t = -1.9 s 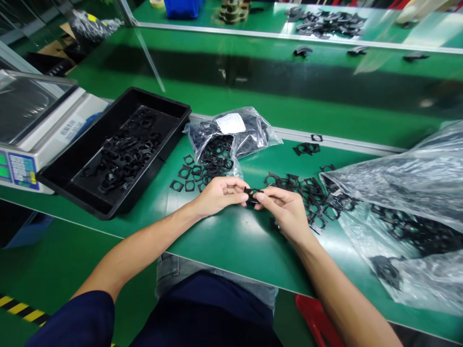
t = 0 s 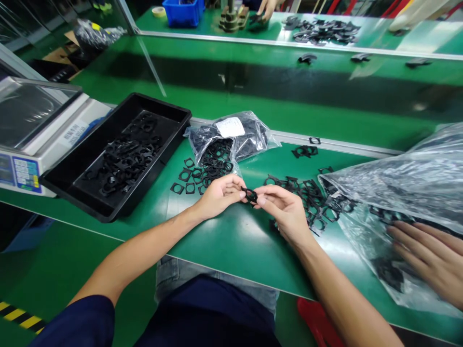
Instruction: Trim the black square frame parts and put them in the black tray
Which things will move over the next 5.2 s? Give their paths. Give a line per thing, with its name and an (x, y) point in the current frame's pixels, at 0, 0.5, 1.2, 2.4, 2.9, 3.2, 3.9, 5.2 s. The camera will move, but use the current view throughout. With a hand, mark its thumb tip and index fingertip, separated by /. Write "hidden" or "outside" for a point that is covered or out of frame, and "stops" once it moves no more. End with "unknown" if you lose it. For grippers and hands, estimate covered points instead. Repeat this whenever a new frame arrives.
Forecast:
black square frame part: (250, 196) (225, 178) hidden hidden hidden hidden hidden hidden
black square frame part: hidden (258, 199) (256, 200) (254, 192) (250, 194) (250, 195) (251, 193) (258, 199)
left hand: (250, 193)/(244, 189) (220, 174)/(220, 171) (195, 180)/(196, 178) (248, 189)/(250, 188) (246, 188)/(249, 187) (247, 189)/(248, 189) (251, 193)/(251, 189) (251, 195)/(249, 195)
right hand: (255, 196)/(254, 191) (254, 201)/(251, 191) (251, 198)/(247, 200) (256, 191)/(261, 196) (252, 197)/(257, 199) (252, 198)/(256, 199) (254, 195)/(256, 199) (260, 191)/(262, 201)

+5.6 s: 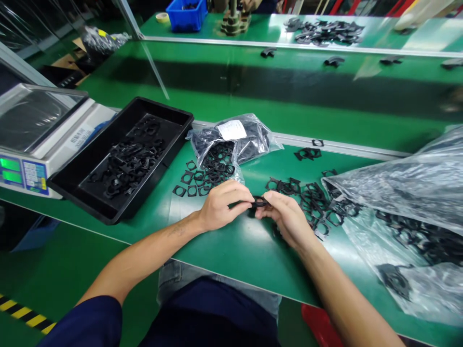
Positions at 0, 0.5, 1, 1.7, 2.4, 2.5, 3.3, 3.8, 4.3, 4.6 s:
left hand: (253, 201)/(254, 202) (252, 193)/(249, 194) (253, 194)/(248, 192) (255, 205)/(253, 202) (256, 201)/(252, 194) (256, 202)/(255, 195) (254, 199)/(249, 192) stops
right hand: (262, 190)/(261, 201) (260, 198)/(263, 197) (259, 197)/(259, 196) (257, 199)/(262, 200) (258, 196)/(258, 196) (254, 199)/(255, 197) (254, 203)/(253, 205) stops

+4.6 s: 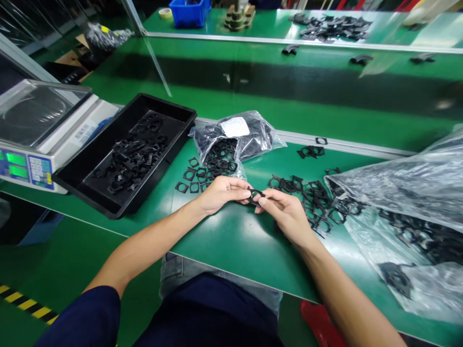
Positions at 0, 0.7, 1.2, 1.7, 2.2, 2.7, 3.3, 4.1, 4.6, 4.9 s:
black square frame part: (256, 197) (254, 202) (257, 201) (257, 197) (257, 198) (243, 181) (139, 157) stops
black square frame part: hidden hidden hidden hidden hidden hidden (278, 190) (262, 199) (259, 200) (258, 195)
left hand: (254, 195)/(252, 192) (254, 204)/(252, 202) (256, 200)/(253, 198) (258, 195)/(253, 190) (258, 196)/(252, 191) (236, 180)/(238, 178) (172, 170)/(178, 167) (210, 162)/(209, 168) (221, 152)/(222, 154) (230, 154)/(226, 160)
right hand: (256, 199)/(254, 202) (255, 201)/(255, 207) (259, 200)/(259, 196) (260, 195)/(259, 193) (260, 196)/(260, 192) (284, 184)/(279, 175) (269, 187)/(273, 189) (266, 193)/(259, 193) (264, 198)/(256, 197) (255, 200)/(256, 194)

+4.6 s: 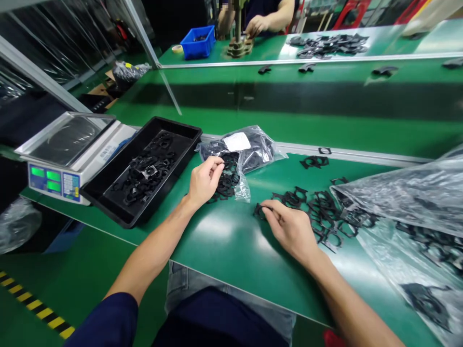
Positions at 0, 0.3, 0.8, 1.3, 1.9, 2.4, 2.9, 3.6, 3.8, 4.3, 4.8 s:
black square frame part: (260, 210) (258, 205) (265, 200) (264, 200) (256, 202) stops
left hand: (221, 165)/(222, 167) (229, 167)/(226, 172) (231, 166)/(226, 174) (231, 171)/(228, 179) (250, 194)/(250, 195) (252, 198)/(249, 202) (250, 199)/(246, 203) (248, 198)/(244, 203) (248, 199)/(243, 204) (251, 198)/(249, 195) (250, 197)/(248, 199)
right hand: (264, 208)/(257, 207) (255, 211)/(256, 205) (264, 205)/(262, 201) (263, 202)/(268, 196) (259, 207)/(258, 195) (260, 202)/(258, 199) (261, 201)/(262, 199) (261, 202)/(262, 200) (262, 202)/(262, 200) (263, 202)/(262, 200) (265, 203)/(260, 203)

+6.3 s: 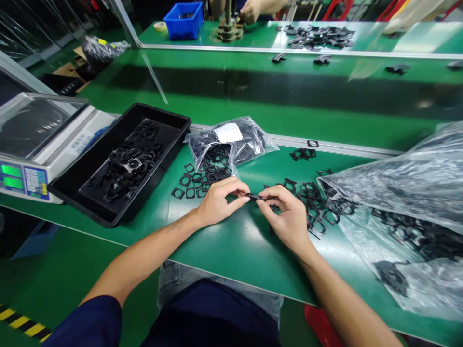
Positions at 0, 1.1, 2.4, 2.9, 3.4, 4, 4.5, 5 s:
black square frame part: (254, 197) (254, 203) (250, 205) (251, 204) (253, 204) (253, 199) (248, 194) (250, 195)
left hand: (249, 196)/(248, 196) (248, 199)/(249, 202) (250, 206)/(247, 200) (250, 208)/(249, 202) (251, 206)/(249, 203) (252, 202)/(247, 196) (252, 196)/(244, 190) (252, 198)/(245, 191)
right hand: (257, 199)/(257, 198) (256, 199)/(258, 202) (251, 200)/(259, 201) (253, 200)/(260, 201) (253, 198)/(261, 201) (254, 195)/(254, 193) (248, 200)/(250, 197) (252, 200)/(251, 201)

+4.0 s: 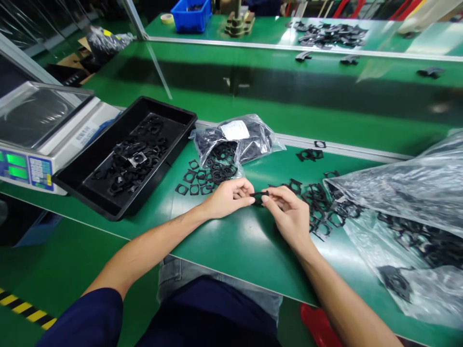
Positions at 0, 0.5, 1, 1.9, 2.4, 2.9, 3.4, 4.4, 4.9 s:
left hand: (259, 200)/(253, 194) (259, 195)/(251, 188) (259, 196)/(251, 189) (257, 195)/(252, 190) (257, 195)/(256, 192) (255, 209)/(254, 206) (259, 196)/(256, 194) (258, 194)/(253, 190) (258, 197)/(252, 190)
right hand: (261, 194)/(261, 192) (255, 198)/(257, 195) (260, 198)/(258, 200) (261, 199)/(256, 205) (260, 197)/(259, 200) (258, 200)/(257, 206) (259, 198)/(261, 195) stops

